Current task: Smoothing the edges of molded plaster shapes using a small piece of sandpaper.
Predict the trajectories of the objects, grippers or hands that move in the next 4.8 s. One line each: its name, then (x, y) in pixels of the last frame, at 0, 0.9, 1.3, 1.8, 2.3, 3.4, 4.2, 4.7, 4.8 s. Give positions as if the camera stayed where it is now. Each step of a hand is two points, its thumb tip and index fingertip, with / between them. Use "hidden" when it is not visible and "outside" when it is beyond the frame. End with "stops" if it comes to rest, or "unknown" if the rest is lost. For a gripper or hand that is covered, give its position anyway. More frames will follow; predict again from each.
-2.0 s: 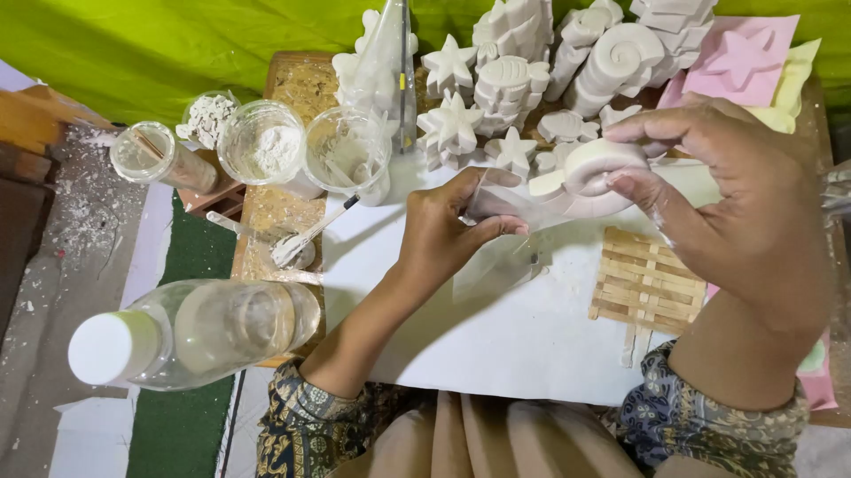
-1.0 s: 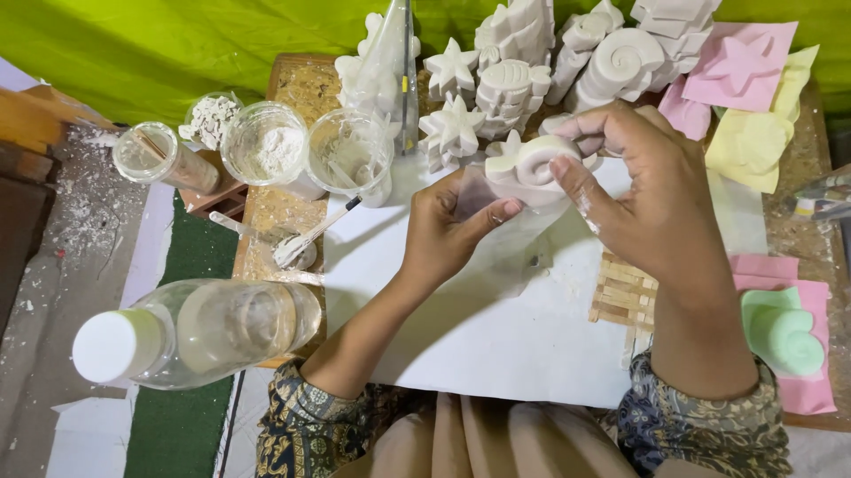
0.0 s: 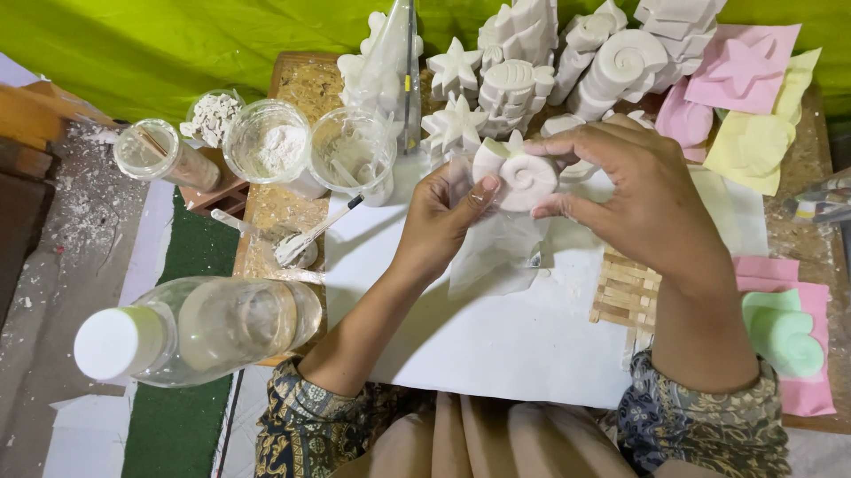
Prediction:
white plaster snail shape: (516, 178) (510, 177) (511, 188) (497, 186) (494, 179) (525, 219) (464, 189) (459, 207) (460, 207)
clear plastic bag: (500, 232) (501, 234) (496, 243) (504, 234) (492, 220) (545, 195) (448, 156) stops
left hand: (493, 180)/(497, 186) (485, 176)/(491, 169) (486, 181)/(495, 177) (477, 172)/(486, 155) (444, 167)/(468, 122) (525, 222)/(531, 204) (432, 151)/(448, 152) (420, 157)/(436, 159) (423, 152)/(440, 156)
right hand: (530, 209)/(528, 149) (564, 173)/(551, 178) (562, 180)/(556, 189) (536, 201)/(528, 143) (511, 183)/(508, 160) (591, 101)/(574, 118) (487, 196)/(475, 181) (473, 225)/(456, 218) (479, 205)/(464, 216)

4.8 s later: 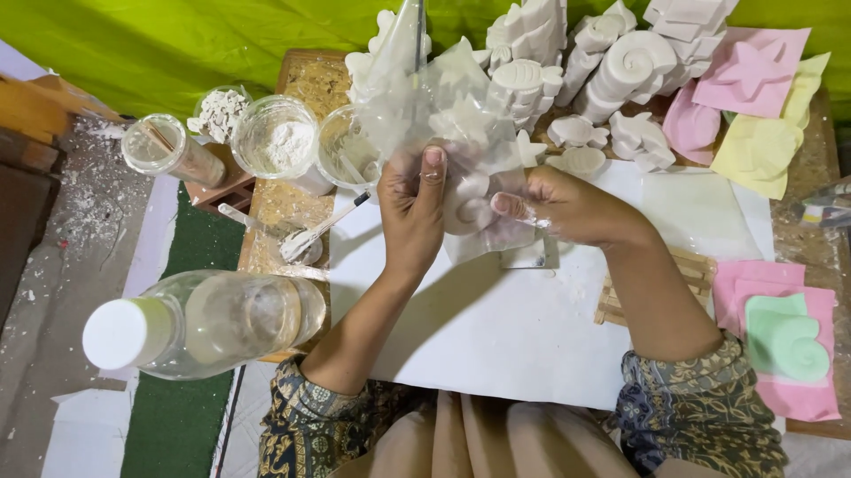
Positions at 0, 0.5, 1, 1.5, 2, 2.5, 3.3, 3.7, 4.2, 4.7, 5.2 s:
white plaster snail shape: (468, 203) (474, 211) (484, 178) (519, 215) (529, 225) (532, 222) (545, 241) (569, 267) (590, 273) (665, 311) (682, 336)
clear plastic bag: (452, 153) (451, 153) (481, 116) (536, 157) (570, 171) (580, 185) (616, 204) (633, 238) (631, 235) (726, 284) (747, 313)
left hand: (433, 148)/(449, 152) (426, 148)/(449, 147) (490, 167)/(486, 152) (534, 213)/(531, 183) (543, 234)/(541, 219) (545, 232)/(532, 228) (553, 254)/(558, 240) (577, 273)/(582, 258) (592, 286)/(599, 263) (667, 328)/(673, 301) (688, 349)/(694, 325)
right hand: (487, 202)/(472, 213) (479, 243)/(468, 218) (509, 227)/(499, 200) (561, 135)/(550, 142) (635, 103)/(694, 30) (635, 132)/(658, 131) (701, 208)/(704, 170) (796, 207)/(743, 204) outside outside outside

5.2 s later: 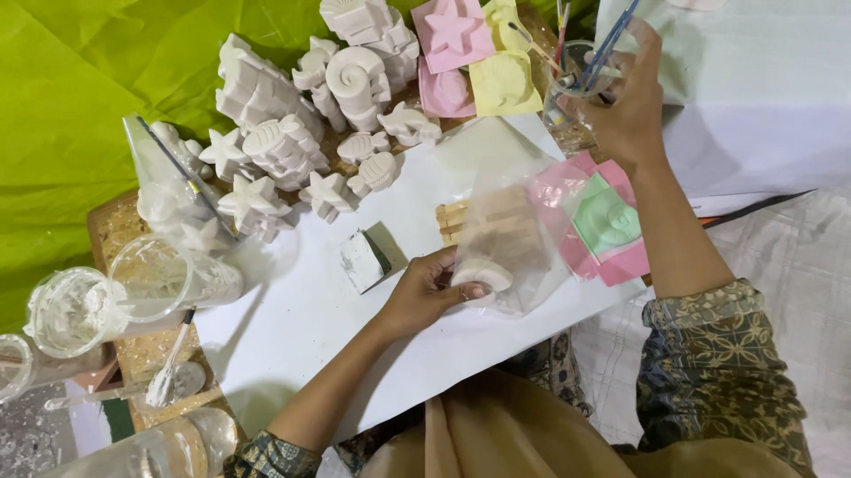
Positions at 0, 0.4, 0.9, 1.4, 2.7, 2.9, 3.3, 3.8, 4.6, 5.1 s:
white plaster snail shape: (480, 279) (477, 273) (477, 274) (471, 274) (465, 275) (461, 276) (456, 272) (443, 273) (435, 271) (434, 269)
clear plastic bag: (512, 232) (509, 228) (505, 225) (502, 226) (494, 221) (489, 218) (484, 219) (468, 217) (457, 214) (454, 214)
small paint tube: hidden hidden hidden hidden (546, 71) (513, 99) (501, 110) (503, 143) (505, 172) (498, 182)
left hand: (484, 289)/(490, 263) (483, 286)/(487, 257) (481, 285)/(482, 268) (475, 285)/(480, 261) (469, 283)/(472, 266) (465, 285)/(471, 265) (461, 284)/(465, 262) (447, 285)/(454, 260) (440, 278)/(443, 261) (439, 276)/(441, 256)
right hand: (557, 101)/(622, 26) (631, 66)/(647, 41) (597, 89)/(564, 89) (595, 87)/(590, 91) (549, 63)/(543, 51) (520, 93)/(508, 87) (517, 103)/(498, 83) (516, 132)/(498, 119) (512, 151)/(494, 149) (506, 176)/(493, 161)

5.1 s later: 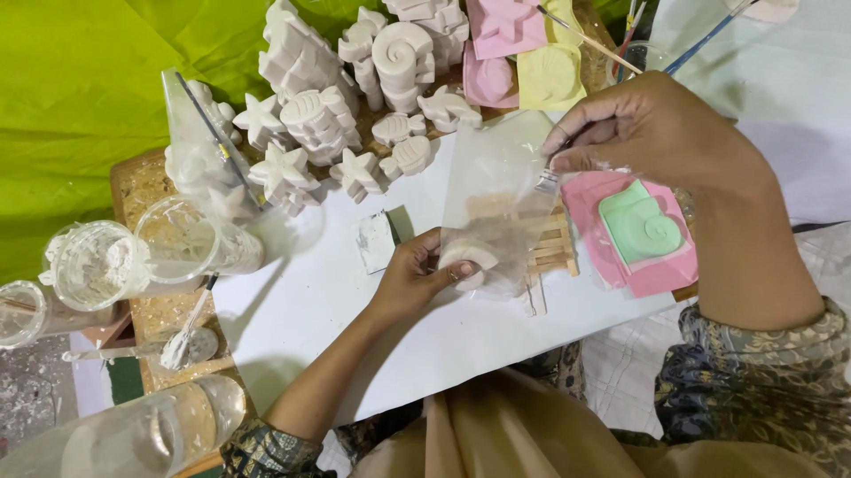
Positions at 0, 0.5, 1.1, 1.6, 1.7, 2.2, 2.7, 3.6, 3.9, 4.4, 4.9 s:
white plaster snail shape: (467, 259) (466, 254) (451, 239) (443, 227) (444, 228) (438, 227) (436, 225) (436, 224) (446, 236) (470, 264) (461, 255)
clear plastic bag: (493, 206) (494, 199) (452, 184) (445, 181) (444, 181) (435, 173) (427, 174) (426, 169) (452, 188) (502, 212) (487, 198)
small paint tube: (549, 177) (527, 193) (487, 220) hidden hidden hidden hidden hidden hidden (498, 274) (487, 262)
wooden-handled paintbrush: (596, 45) (596, 45) (596, 45) (596, 45) (596, 45) (596, 45) (596, 45) (596, 45) (596, 45) (574, 33) (559, 25)
left hand: (472, 267)/(474, 247) (473, 263)/(470, 243) (458, 244)/(451, 224) (444, 234)/(436, 213) (448, 233)/(437, 212) (439, 232)/(428, 213) (435, 232)/(423, 209) (440, 229)/(434, 211) (454, 243)/(446, 223) (482, 272)/(480, 247) (470, 262)/(467, 232)
right hand: (559, 172)/(547, 154) (547, 161)/(542, 152) (498, 199)/(492, 168) (472, 216)/(457, 220) (481, 201)/(466, 215) (483, 200)/(469, 209) (463, 241)/(453, 220) (467, 233)/(462, 221) (497, 196)/(494, 205) (542, 172)/(536, 173) (586, 45)/(580, 30)

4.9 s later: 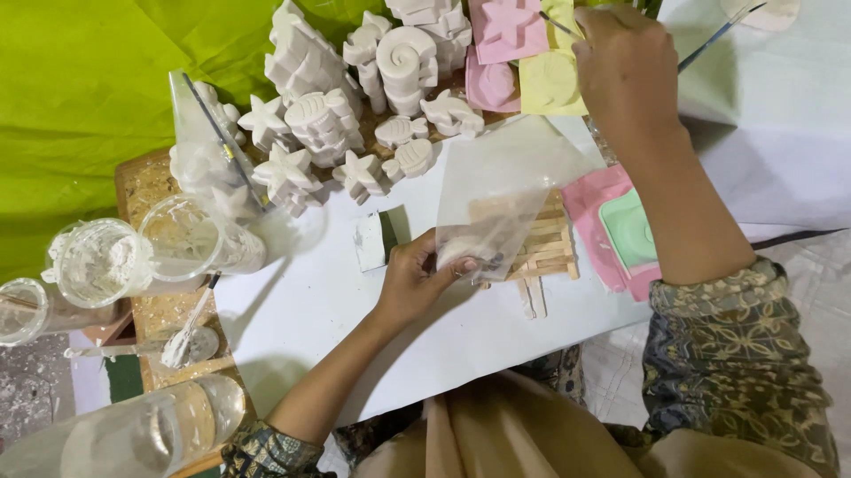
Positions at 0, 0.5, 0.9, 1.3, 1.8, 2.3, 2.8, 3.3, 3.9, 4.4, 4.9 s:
white plaster snail shape: (465, 255) (458, 249) (461, 253) (459, 255) (456, 248) (450, 246) (445, 242) (441, 239) (436, 240) (384, 256) (297, 285)
clear plastic bag: (492, 199) (484, 196) (490, 205) (490, 205) (481, 193) (473, 193) (464, 190) (454, 188) (441, 189) (369, 205) (274, 231)
small paint tube: (491, 263) (483, 258) (488, 262) (486, 262) (482, 256) (476, 251) (474, 246) hidden hidden hidden hidden
wooden-handled paintbrush: (565, 29) (639, 31) (598, 73) (574, 78) (544, 117) (523, 179) (502, 183) (496, 191) (485, 193) (417, 210) (325, 224)
left hand: (474, 262)/(472, 232) (468, 258)/(466, 228) (471, 263)/(469, 232) (469, 262)/(466, 231) (466, 259)/(464, 228) (459, 253)/(455, 223) (452, 251)/(448, 221) (448, 250)/(442, 215) (443, 249)/(440, 220) (342, 228)/(351, 249) (247, 256)/(264, 254)
right hand: (590, 50)/(585, 35) outside outside outside/(650, 7) (575, 53)/(589, 49) (545, 109)/(538, 103) (516, 120)/(530, 99) (504, 126)/(512, 117) (479, 152)/(478, 153) (391, 169)/(398, 167) (293, 226)/(309, 228)

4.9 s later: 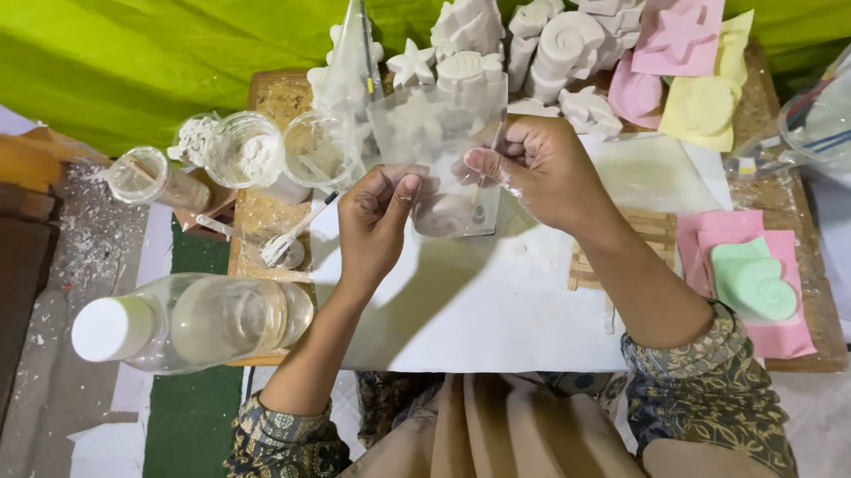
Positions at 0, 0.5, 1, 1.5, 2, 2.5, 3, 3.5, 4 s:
white plaster snail shape: (444, 214) (441, 223) stops
clear plastic bag: (443, 157) (432, 175) (436, 183) (446, 191) (459, 192) (461, 191) (460, 190) (462, 191) (456, 189)
wooden-handled paintbrush: (489, 166) (469, 186) (469, 190) (469, 200) (475, 197) (476, 199) (474, 202) (473, 200) (471, 189)
left hand: (412, 172)/(422, 176) (413, 188)/(424, 188) (403, 168)/(417, 172) (413, 171)/(424, 171) (455, 204)/(449, 188) (439, 198)/(445, 197) (440, 200)/(433, 195) (440, 204)/(442, 198) (430, 195)/(440, 198)
right hand: (465, 157)/(473, 165) (449, 170)/(456, 179) (458, 158)/(458, 163) (459, 174)/(454, 172) (468, 162)/(470, 159) (465, 184)/(481, 106) (479, 184)/(487, 195) (469, 180)/(475, 185) (430, 137)/(437, 69)

